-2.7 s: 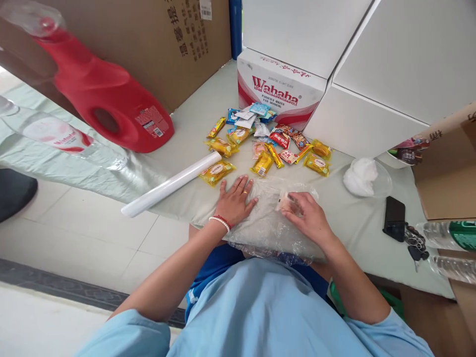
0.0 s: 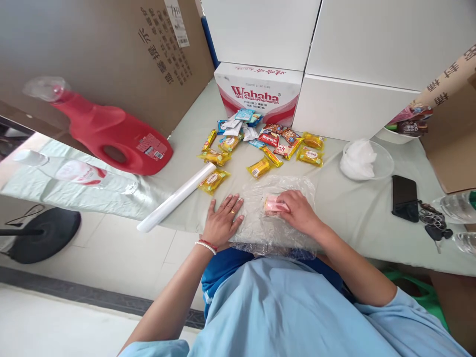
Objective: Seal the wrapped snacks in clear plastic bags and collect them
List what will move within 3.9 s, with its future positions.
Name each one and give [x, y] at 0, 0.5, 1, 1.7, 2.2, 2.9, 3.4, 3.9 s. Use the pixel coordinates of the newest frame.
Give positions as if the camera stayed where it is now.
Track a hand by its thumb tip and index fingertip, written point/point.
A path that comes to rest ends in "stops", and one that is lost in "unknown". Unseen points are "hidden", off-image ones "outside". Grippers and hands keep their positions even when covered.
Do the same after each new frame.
clear plastic wrap sheet: [275, 217] [275, 217] [276, 218] [279, 201] [279, 198] [284, 201] [278, 207] [284, 208]
left hand: [242, 216]/[245, 200] [242, 216]/[244, 200] [232, 242]/[245, 231] [245, 197]/[242, 201] [227, 193]/[227, 187] [270, 212]/[277, 209] [262, 213]/[270, 213] [258, 194]/[250, 191]
right hand: [280, 210]/[277, 204] [278, 216]/[275, 212] [306, 258]/[297, 245] [312, 207]/[312, 207] [275, 213]/[267, 207] [277, 183]/[278, 178] [276, 213]/[266, 210] [275, 220]/[264, 217]

